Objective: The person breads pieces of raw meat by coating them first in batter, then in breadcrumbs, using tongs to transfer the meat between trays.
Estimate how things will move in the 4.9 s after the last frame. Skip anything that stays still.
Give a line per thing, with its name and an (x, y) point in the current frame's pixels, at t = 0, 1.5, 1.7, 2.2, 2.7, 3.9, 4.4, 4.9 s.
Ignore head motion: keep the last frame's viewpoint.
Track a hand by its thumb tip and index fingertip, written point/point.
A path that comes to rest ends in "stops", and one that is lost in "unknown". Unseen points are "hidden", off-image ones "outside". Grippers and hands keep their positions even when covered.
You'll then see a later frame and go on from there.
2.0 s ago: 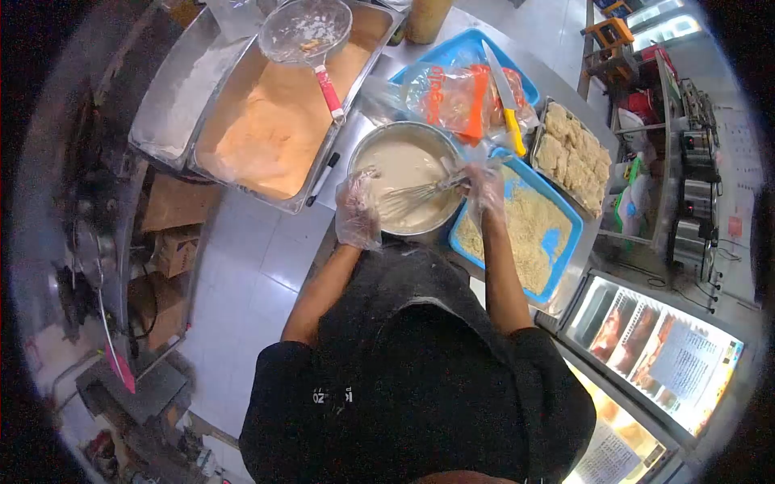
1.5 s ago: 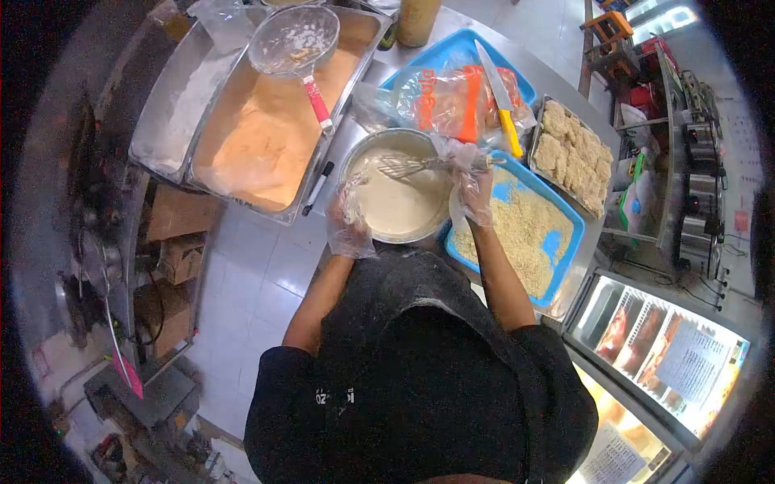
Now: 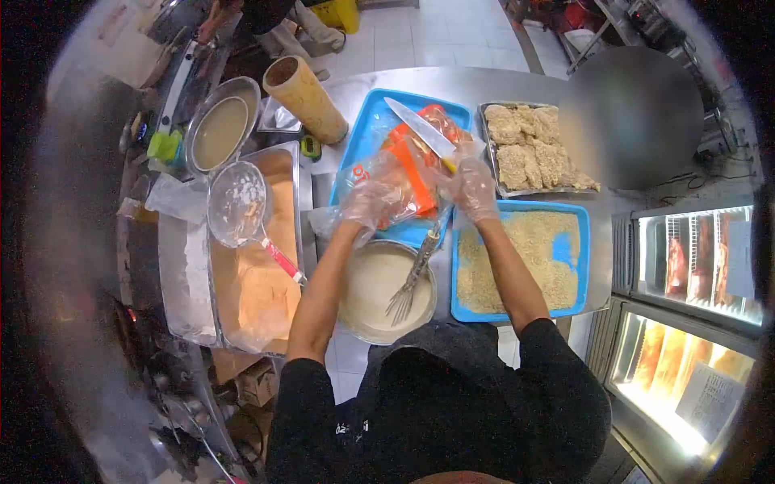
knife with yellow handle: (434, 142) (442, 142) (462, 132) (497, 131) (437, 102) (465, 199) (501, 198) (491, 195)
clear and orange meat bag: (436, 131) (436, 131) (436, 131) (436, 131) (413, 159) (293, 121) (310, 117) (352, 165)
empty clear and orange plastic bag: (381, 184) (355, 198) (357, 199) (368, 184) (383, 211) stops
left hand: (394, 197)/(389, 193) (367, 208)/(361, 207) (372, 210)/(365, 208) (379, 202)/(374, 203) (406, 148)/(401, 142) (221, 93)/(210, 89) (261, 94)/(250, 85) (311, 152)/(308, 148)
right hand: (445, 171)/(452, 171) (453, 155)/(464, 145) (467, 156)/(476, 161) (477, 163)/(480, 166) (408, 133)/(416, 134) (513, 234)/(510, 215) (516, 228)/(519, 214) (518, 233)/(523, 235)

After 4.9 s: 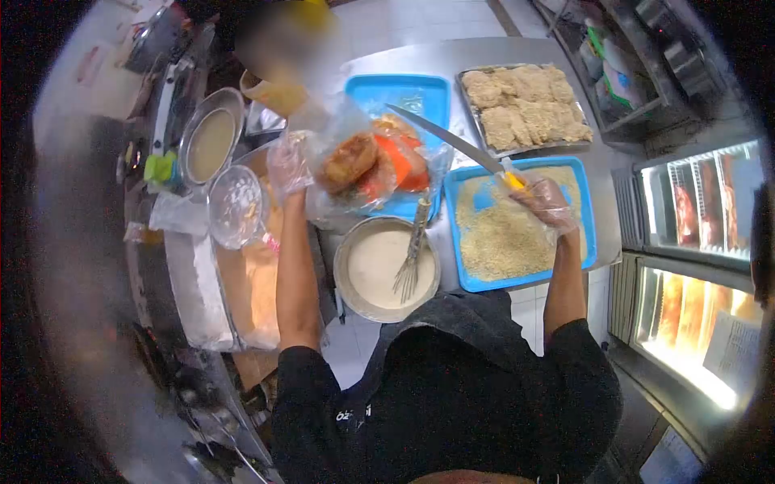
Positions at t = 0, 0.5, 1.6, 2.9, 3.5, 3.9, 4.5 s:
knife with yellow handle: (475, 154) (417, 159) (386, 125) (406, 134) stops
clear and orange meat bag: (339, 151) (341, 154) (370, 150) (322, 171) (329, 172) (366, 177) (371, 237)
left hand: (296, 144)/(292, 140) (309, 130)/(310, 127) (318, 126)/(326, 126) (304, 153)/(303, 144) (262, 128)/(270, 105) (304, 152)/(297, 127) (308, 240)/(309, 227)
right hand: (506, 185)/(513, 189) (460, 188)/(463, 179) (412, 147)/(419, 138) (342, 191)/(339, 184) (366, 240)/(362, 231) (395, 188)/(393, 172) (391, 235)/(390, 224)

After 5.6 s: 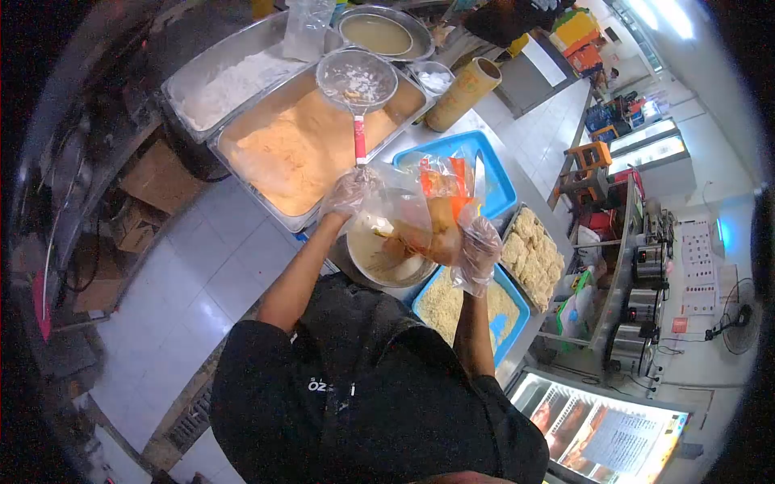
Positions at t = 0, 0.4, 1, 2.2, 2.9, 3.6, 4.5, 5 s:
metal whisk: hidden hidden hidden (438, 248) (408, 231) (434, 238) (411, 238) (423, 231)
clear and orange meat bag: (424, 208) (423, 209) (449, 214) (489, 178) stops
left hand: (370, 178)/(371, 181) (374, 185)/(372, 182) (367, 176)/(368, 169) (374, 214)/(375, 202) stops
right hand: (465, 228)/(470, 222) (473, 218)/(473, 233) (529, 225)/(524, 215) (505, 247)/(490, 231) (452, 227)/(442, 221) (463, 226)/(459, 226) (457, 235)/(445, 226) (463, 216)/(454, 214)

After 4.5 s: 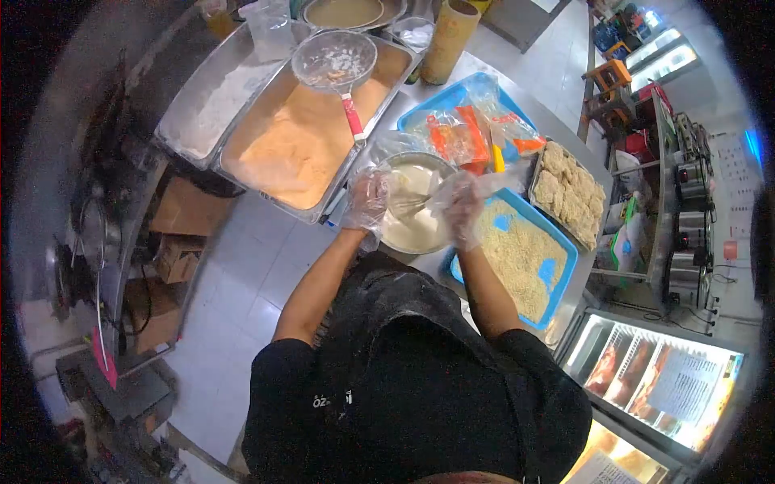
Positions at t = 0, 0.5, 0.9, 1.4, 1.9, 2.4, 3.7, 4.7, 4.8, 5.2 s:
metal whisk: (430, 200) (439, 190) (451, 182) (447, 199) (447, 210) (445, 205) (462, 209) (463, 209) (467, 210) (460, 204)
piece of raw meat: hidden hidden hidden hidden (412, 229) (410, 224) (419, 220) (429, 215) (428, 215) (427, 207)
left hand: (383, 188)/(382, 175) (382, 184)/(380, 174) (379, 183)/(377, 173) (381, 185)/(379, 172) (382, 182)/(380, 172) (383, 185)/(385, 172) (410, 209)/(398, 202) (417, 203)/(408, 194) (413, 204)/(406, 194) (415, 201)/(416, 196)
right hand: (475, 187)/(460, 180) (475, 166)/(465, 165) (480, 169)/(478, 171) (496, 173)/(482, 171) (489, 180)/(489, 181) (500, 178)/(487, 183) (532, 201)/(514, 208) (538, 213)/(524, 211) (542, 217)/(527, 214) (521, 216)/(515, 205)

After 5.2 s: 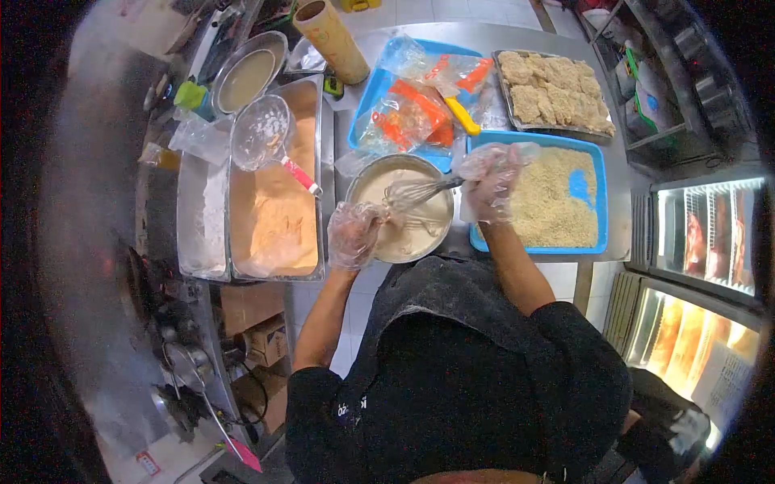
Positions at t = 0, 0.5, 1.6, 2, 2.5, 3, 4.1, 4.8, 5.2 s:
metal whisk: (436, 186) (433, 196) (414, 219) (428, 216) (444, 227) (420, 190) (419, 183) stops
blue tray of breadcrumbs: (538, 194) (538, 194) (538, 194) (538, 194) (538, 194) (538, 194) (517, 206) (535, 197) (535, 197)
piece of raw meat: (394, 219) (383, 220) (378, 252) (383, 254) (389, 257) (370, 244) (409, 201) (494, 216) (494, 216)
left hand: (381, 219)/(378, 215) (371, 216)/(371, 211) (365, 262)/(360, 256) (370, 266)/(366, 261) (376, 263)/(371, 260) (363, 241)/(356, 235) (458, 199)/(448, 186) (376, 226)/(367, 220) (372, 225)/(359, 215)
right hand: (502, 159)/(492, 150) (476, 160)/(468, 165) (463, 185)/(445, 184) (457, 199)/(446, 195) (477, 213)/(470, 202) (464, 145)/(477, 130) (587, 210)/(591, 205) (555, 220)/(561, 203) (529, 196)/(544, 176)

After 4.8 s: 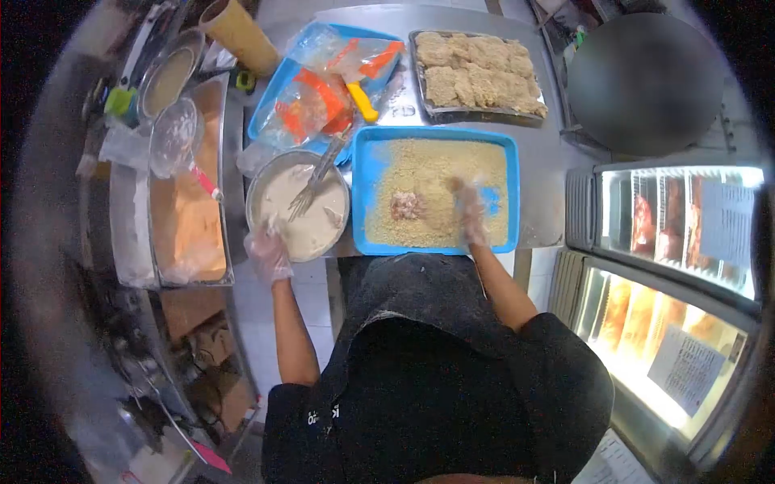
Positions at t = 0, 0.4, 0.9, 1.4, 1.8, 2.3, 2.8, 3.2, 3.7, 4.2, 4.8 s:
piece of raw meat: (408, 206) (408, 206) hidden hidden hidden hidden hidden hidden (410, 194) (420, 203) (439, 187)
right hand: (473, 207)/(481, 188) (441, 184)/(459, 162) (391, 200)/(395, 171) (383, 217)/(382, 204) (379, 228)/(374, 187) (393, 219)/(403, 174) (377, 202)/(386, 163) (376, 197)/(385, 160) (406, 185)/(414, 154) (411, 210)/(418, 184) (458, 191)/(468, 177)

